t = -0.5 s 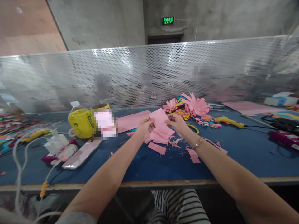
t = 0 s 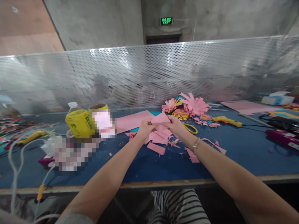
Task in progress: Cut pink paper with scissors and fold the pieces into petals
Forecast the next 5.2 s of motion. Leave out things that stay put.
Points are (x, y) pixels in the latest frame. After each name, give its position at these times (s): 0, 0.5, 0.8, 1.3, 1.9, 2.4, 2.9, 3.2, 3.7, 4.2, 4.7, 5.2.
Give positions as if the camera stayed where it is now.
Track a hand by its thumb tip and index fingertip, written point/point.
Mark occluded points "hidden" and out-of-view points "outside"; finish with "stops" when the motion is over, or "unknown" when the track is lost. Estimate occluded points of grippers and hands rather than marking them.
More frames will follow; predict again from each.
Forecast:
small pink paper piece: (160, 119) (160, 121) (161, 121) (163, 126) (162, 125) (163, 124) (160, 121) (158, 121) (160, 122) (160, 121) (161, 122) (162, 125)
left hand: (161, 124)/(159, 120) (155, 121)/(154, 120) (152, 122)/(155, 118) (165, 129)/(161, 126) (163, 125)/(162, 127) (163, 130)/(165, 121) (159, 123)/(160, 127) (160, 124)/(162, 124) (160, 123)/(158, 126) (156, 124)/(157, 122) (152, 124)/(155, 121) (164, 128)/(158, 129)
right hand: (162, 123)/(161, 119) (163, 123)/(163, 120) (165, 121)/(165, 119) (167, 126)/(161, 120) (163, 120)/(162, 120) (166, 118)/(165, 118) (162, 120)/(162, 121) (162, 123)/(163, 121) (165, 122)/(165, 121) (165, 123)/(165, 121) (167, 121)/(165, 119) (166, 125)/(161, 121)

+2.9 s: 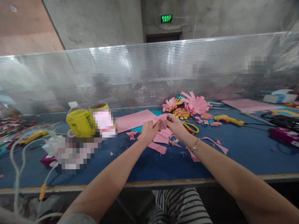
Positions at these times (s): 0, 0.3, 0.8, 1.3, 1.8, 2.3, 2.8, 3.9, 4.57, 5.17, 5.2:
left hand: (160, 122)/(160, 126) (161, 123)/(162, 123) (160, 122)/(159, 125) (156, 124)/(157, 122) (152, 123)/(156, 121) (165, 128)/(159, 128) (163, 122)/(159, 127) (165, 125)/(159, 128) stops

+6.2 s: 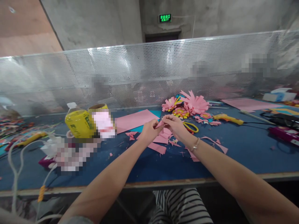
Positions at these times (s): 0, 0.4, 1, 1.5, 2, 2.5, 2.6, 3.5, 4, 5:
small pink paper piece: (161, 124) (161, 124) (161, 124) (162, 124) (160, 124) (162, 129) (163, 129) (164, 129) (166, 126) (167, 125)
left hand: (163, 126)/(157, 129) (163, 126)/(156, 129) (164, 126)/(157, 129) (165, 127)/(158, 129) (165, 126)/(158, 128) (163, 123)/(158, 130) (163, 123)/(158, 130) (163, 124)/(159, 131) (167, 127)/(164, 132) (167, 126)/(164, 132)
right hand: (163, 120)/(164, 121) (163, 120)/(164, 121) (163, 119)/(164, 121) (165, 117)/(165, 120) (162, 120)/(163, 123) (162, 121)/(163, 123) (162, 120)/(163, 123) (163, 120)/(164, 121) (168, 115)/(168, 117) (167, 115)/(167, 118)

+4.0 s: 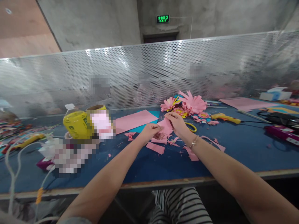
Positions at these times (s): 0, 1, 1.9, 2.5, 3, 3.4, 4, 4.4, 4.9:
small pink paper piece: (165, 126) (165, 126) (164, 125) (165, 125) (165, 125) (165, 124) (166, 122) (165, 116) (162, 115)
left hand: (166, 127)/(162, 132) (165, 126)/(163, 132) (165, 127)/(162, 132) (165, 127)/(162, 133) (166, 128)/(163, 133) (164, 125)/(161, 131) (165, 127)/(161, 131) (157, 123)/(155, 125) (156, 122)/(158, 125)
right hand: (166, 115)/(167, 117) (165, 115)/(165, 118) (163, 117)/(165, 121) (164, 116)/(164, 119) (165, 117)/(164, 119) (166, 115)/(166, 117) (167, 115)/(167, 117) (171, 114)/(168, 111) (162, 118)/(165, 120)

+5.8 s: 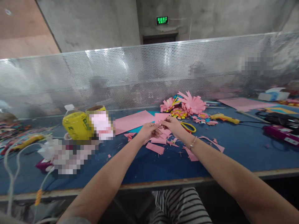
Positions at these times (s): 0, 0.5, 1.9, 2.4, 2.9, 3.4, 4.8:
small pink paper piece: (160, 118) (160, 119) (156, 121) (156, 122) (158, 121) (170, 112) (159, 121)
right hand: (159, 121)/(163, 124) (161, 120)/(165, 123) (167, 114)/(167, 118) (159, 121)/(160, 119) (163, 119)/(164, 117) (175, 111)/(177, 110) (164, 119)/(165, 121)

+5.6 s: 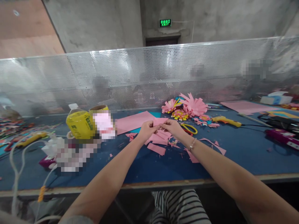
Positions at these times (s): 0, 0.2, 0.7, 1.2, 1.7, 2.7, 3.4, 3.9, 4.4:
scissors with red and yellow handles: (184, 127) (184, 127) (184, 127) (184, 127) (184, 127) (179, 126) (172, 117) stops
left hand: (161, 126)/(158, 128) (161, 125)/(158, 127) (161, 128)/(159, 128) (162, 127)/(160, 127) (162, 126)/(159, 129) (154, 121)/(157, 120) (150, 124)/(155, 121) (157, 125)/(154, 119) (161, 125)/(156, 129)
right hand: (159, 125)/(161, 127) (160, 123)/(163, 126) (163, 121)/(166, 124) (164, 120)/(165, 122) (163, 120)/(164, 122) (179, 128)/(182, 130) (165, 119)/(168, 120) (163, 122)/(168, 119) (163, 121)/(168, 119)

